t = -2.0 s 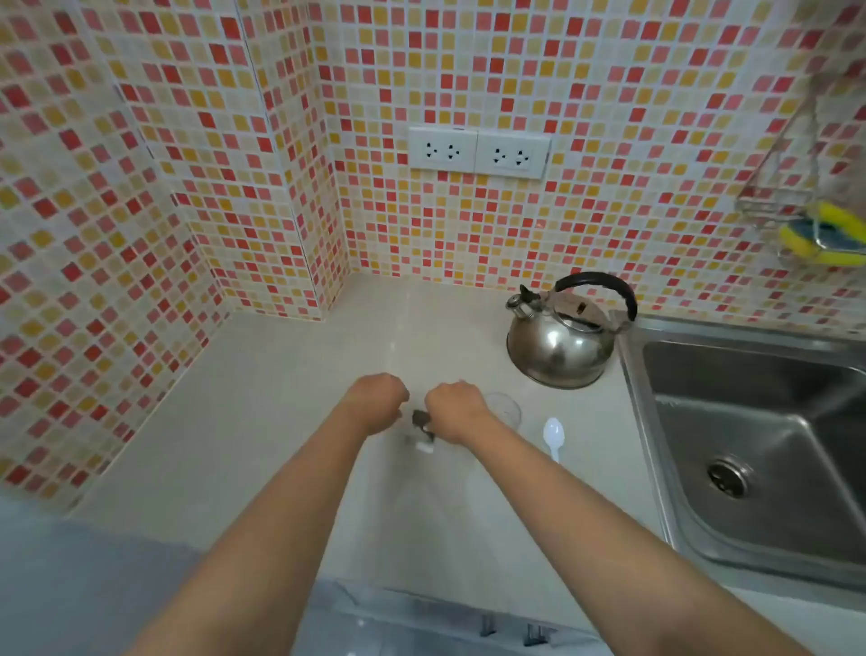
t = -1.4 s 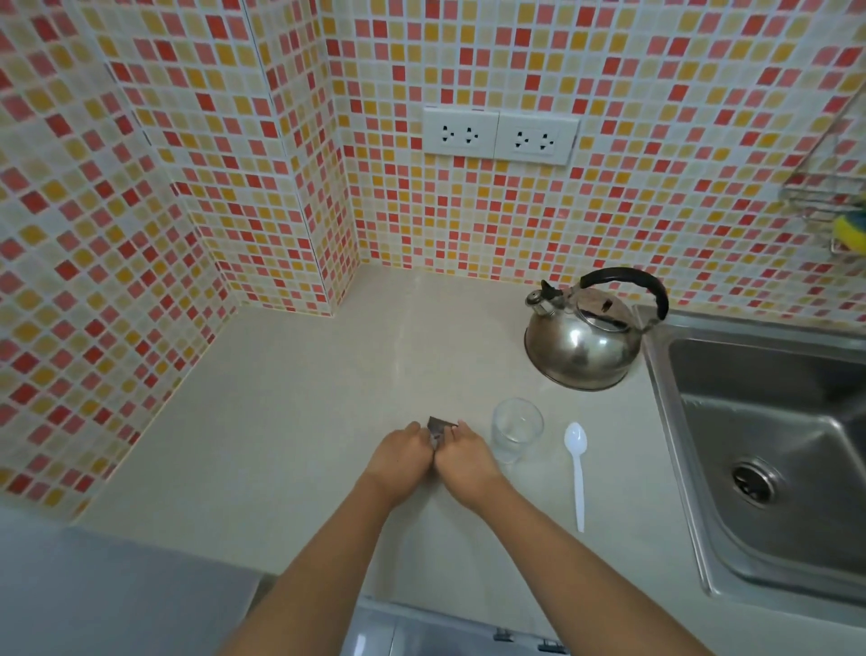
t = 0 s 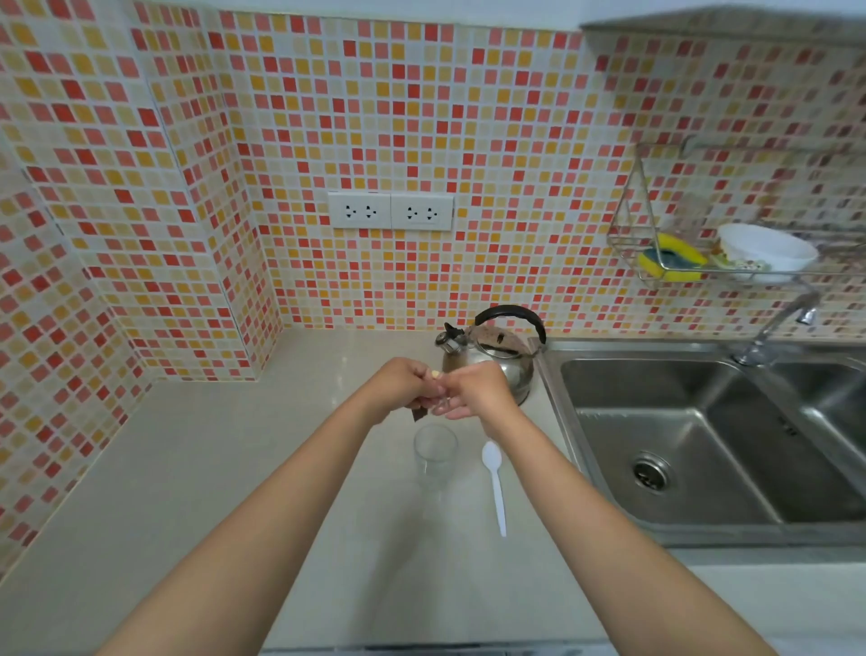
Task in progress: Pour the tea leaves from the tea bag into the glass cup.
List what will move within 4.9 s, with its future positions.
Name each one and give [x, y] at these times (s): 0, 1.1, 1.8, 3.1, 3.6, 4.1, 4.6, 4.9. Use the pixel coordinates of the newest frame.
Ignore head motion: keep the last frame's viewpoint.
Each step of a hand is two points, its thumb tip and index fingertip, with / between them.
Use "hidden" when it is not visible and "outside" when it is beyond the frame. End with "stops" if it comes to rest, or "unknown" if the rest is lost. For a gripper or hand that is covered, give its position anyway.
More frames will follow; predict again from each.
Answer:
small clear plastic tea bag: [422, 406] [448, 398] [443, 369] [445, 380] [421, 407] [410, 415] [418, 407] [424, 413]
white plastic spoon: [497, 486] [497, 486] [497, 486] [497, 486] [497, 484] [502, 456] [476, 409] [478, 416]
left hand: [439, 392]/[438, 394] [441, 389]/[437, 396] [442, 374]/[448, 350] [456, 396]/[450, 362] [442, 424]/[434, 386] [431, 433]/[424, 395] [438, 425]/[433, 388] [440, 432]/[437, 396]
right hand: [435, 382]/[438, 393] [455, 389]/[455, 397] [452, 376]/[465, 376] [451, 369]/[460, 374] [495, 483]/[510, 481] [514, 472]/[508, 470] [499, 416]/[480, 411] [494, 422]/[480, 416]

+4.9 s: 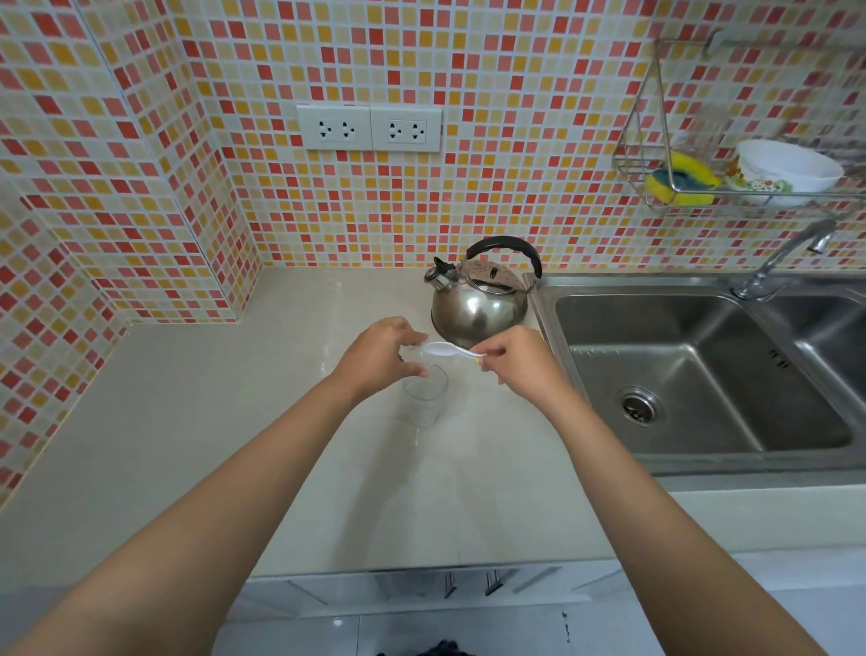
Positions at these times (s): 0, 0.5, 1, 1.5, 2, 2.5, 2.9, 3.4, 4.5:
small clear plastic tea bag: [411, 352] [418, 368] [425, 373] [431, 391] [430, 391] [430, 391] [430, 390] [418, 379] [419, 362]
white plastic spoon: [468, 353] [466, 369] [468, 378] [473, 384] [476, 386] [477, 387] [468, 387] [491, 373] [476, 424]
left hand: [429, 370]/[425, 334] [421, 382]/[426, 349] [415, 380]/[420, 362] [418, 369]/[426, 369] [422, 376]/[428, 373] [426, 378]/[431, 376] [411, 373]/[420, 367] [412, 379]/[411, 360] [434, 377]/[422, 340]
right hand: [485, 359]/[470, 353] [486, 379]/[471, 373] [485, 385]/[475, 377] [495, 390]/[476, 379] [495, 390]/[474, 382] [496, 390]/[473, 385] [494, 391]/[477, 387] [502, 386]/[496, 390] [465, 365]/[465, 383]

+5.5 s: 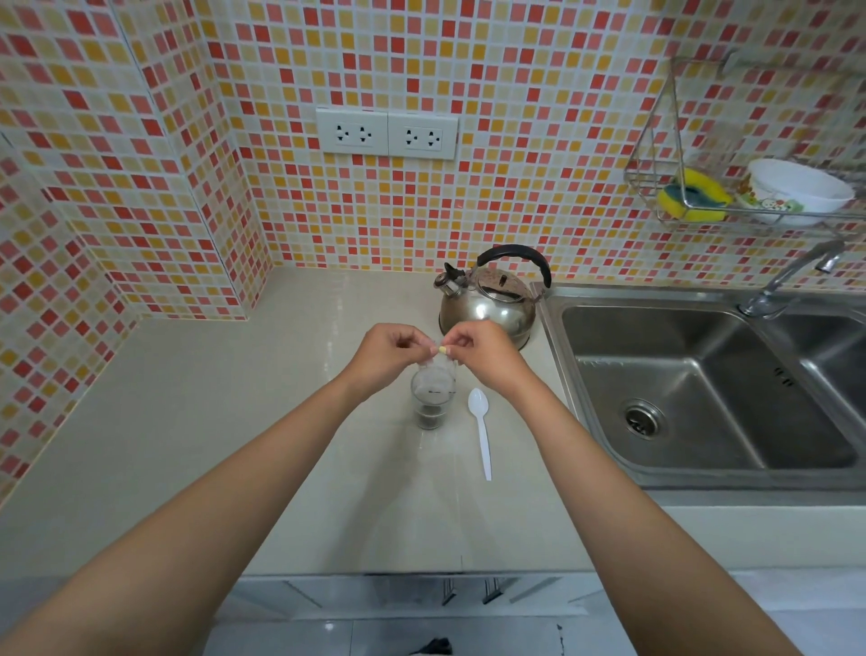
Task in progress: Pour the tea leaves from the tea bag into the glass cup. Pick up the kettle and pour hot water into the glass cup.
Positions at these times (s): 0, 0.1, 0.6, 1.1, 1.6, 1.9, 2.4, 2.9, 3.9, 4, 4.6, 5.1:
small clear plastic tea bag: [434, 375] [435, 372] [440, 362] [437, 364] [418, 344] [364, 372] [356, 411] [359, 415] stops
left hand: [433, 351]/[435, 353] [434, 349]/[435, 350] [432, 338]/[433, 343] [432, 343]/[434, 346] [402, 351]/[399, 352] [347, 371]/[346, 368] [335, 420]/[340, 409] [337, 420]/[346, 413] [452, 256]/[445, 246] [456, 261]/[450, 250] [452, 266]/[447, 269] [463, 250]/[459, 249]
right hand: [445, 349]/[440, 351] [444, 346]/[441, 349] [455, 335]/[449, 338] [454, 341]/[448, 344] [444, 345]/[438, 345] [399, 377]/[387, 381] [383, 416]/[371, 391] [389, 428]/[381, 418] [494, 260]/[509, 233] [498, 263]/[507, 233] [500, 263]/[493, 249] [510, 242]/[503, 223]

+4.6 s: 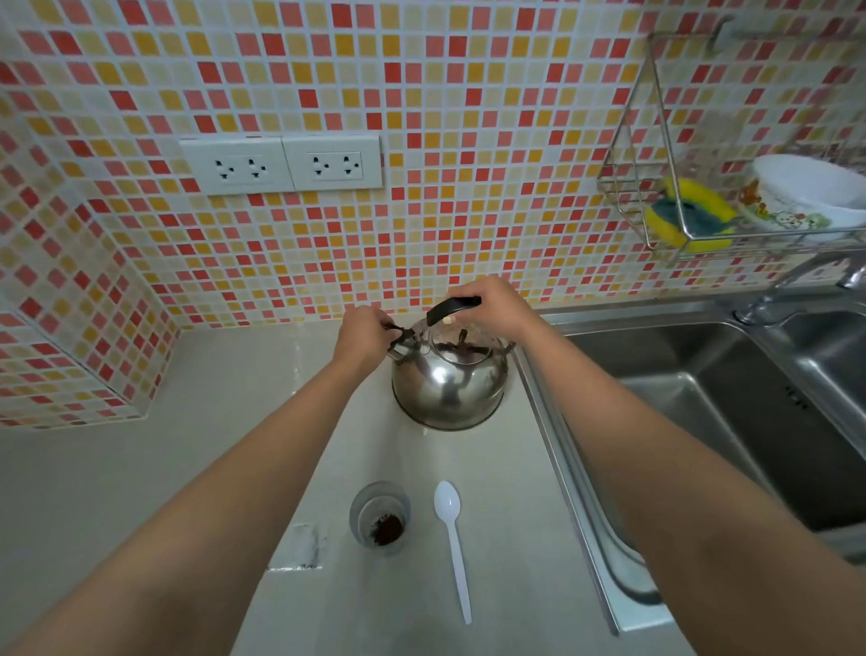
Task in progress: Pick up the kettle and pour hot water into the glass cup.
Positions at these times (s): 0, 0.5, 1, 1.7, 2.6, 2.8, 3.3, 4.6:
steel kettle with black handle: [451, 377] [468, 374] [524, 411] [523, 518] [517, 511] [518, 509] stops
left hand: [396, 328]/[391, 328] [403, 318]/[400, 313] [430, 344]/[425, 337] [412, 490]/[404, 472] [402, 496]/[394, 477] stops
right hand: [456, 321]/[446, 300] [463, 305]/[451, 279] [488, 325]/[474, 295] [446, 470]/[427, 438] [431, 466]/[410, 438] [431, 465]/[410, 434] [431, 466]/[412, 436] [437, 471]/[415, 442]

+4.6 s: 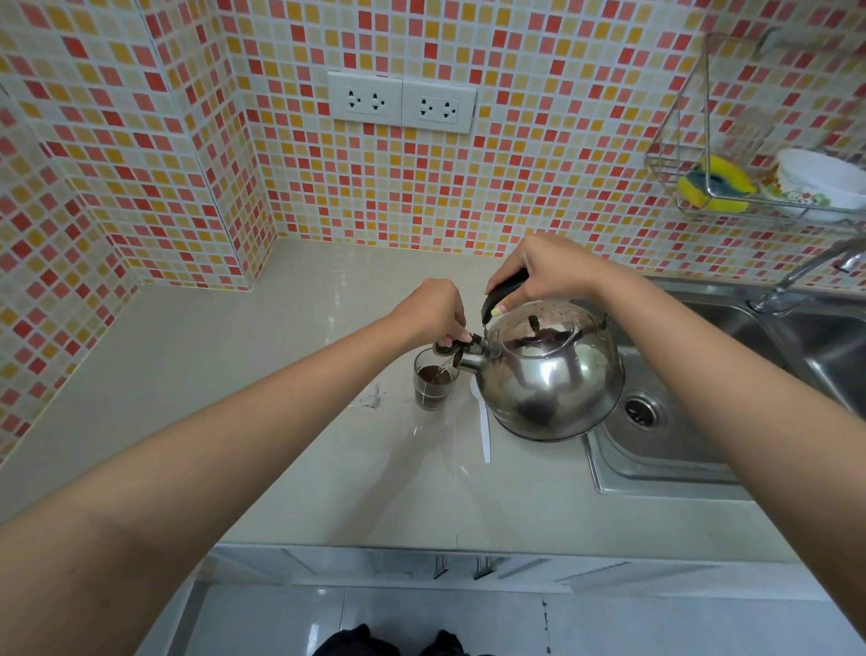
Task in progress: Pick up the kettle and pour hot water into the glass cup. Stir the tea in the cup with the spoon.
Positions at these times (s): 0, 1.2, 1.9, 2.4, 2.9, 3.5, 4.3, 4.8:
white plastic spoon: [483, 422] [483, 422] [483, 422] [483, 422] [483, 422] [483, 422] [498, 400] [442, 363]
steel kettle with black handle: [548, 371] [524, 298] [502, 290] [499, 297] stops
left hand: [467, 337]/[459, 332] [475, 247]/[470, 241] [462, 250]/[457, 249] [461, 255]/[457, 253] [460, 255]/[454, 251] [432, 383]/[422, 331] [435, 404]/[429, 358] [431, 402]/[429, 359]
right hand: [497, 311]/[483, 294] [541, 234]/[539, 227] [525, 246]/[512, 234] [523, 254]/[510, 239] [524, 251]/[511, 239] [495, 359]/[501, 350] [512, 409]/[507, 403] [450, 352]/[442, 356]

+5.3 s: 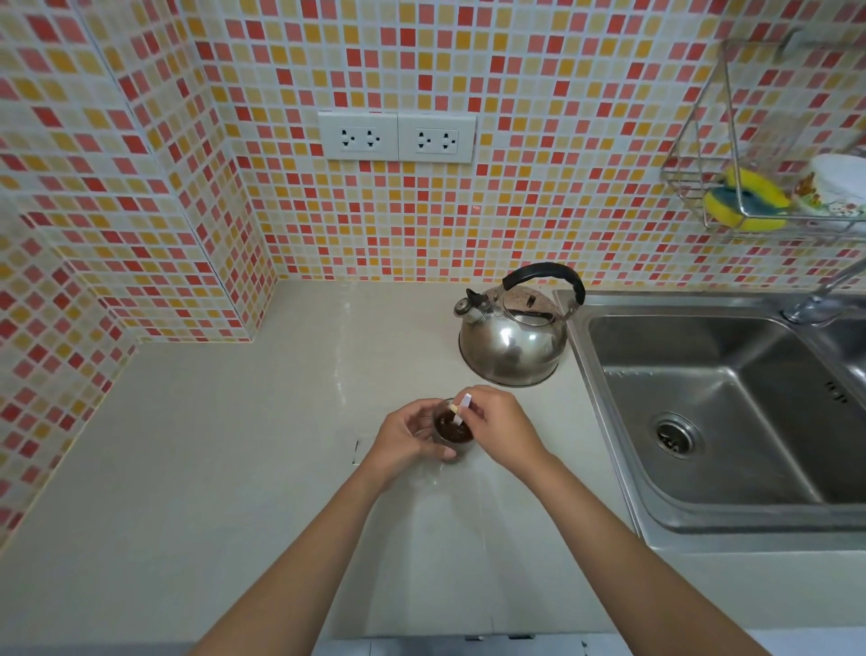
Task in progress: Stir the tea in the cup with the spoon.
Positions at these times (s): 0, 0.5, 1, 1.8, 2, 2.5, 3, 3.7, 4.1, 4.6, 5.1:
white plastic spoon: [461, 410] [461, 413] [467, 410] [467, 413] [466, 407] [485, 410] [476, 412] [452, 412] [466, 409] [454, 414] [471, 411]
right hand: [460, 405]/[457, 414] [459, 406]/[458, 415] [466, 405]/[463, 414] [464, 409]/[463, 418] [465, 405]/[464, 415] [499, 398]/[492, 399] [475, 404]/[473, 415] [452, 408]/[452, 420] [469, 405]/[465, 418] [454, 411]/[452, 422] [470, 404]/[468, 416]

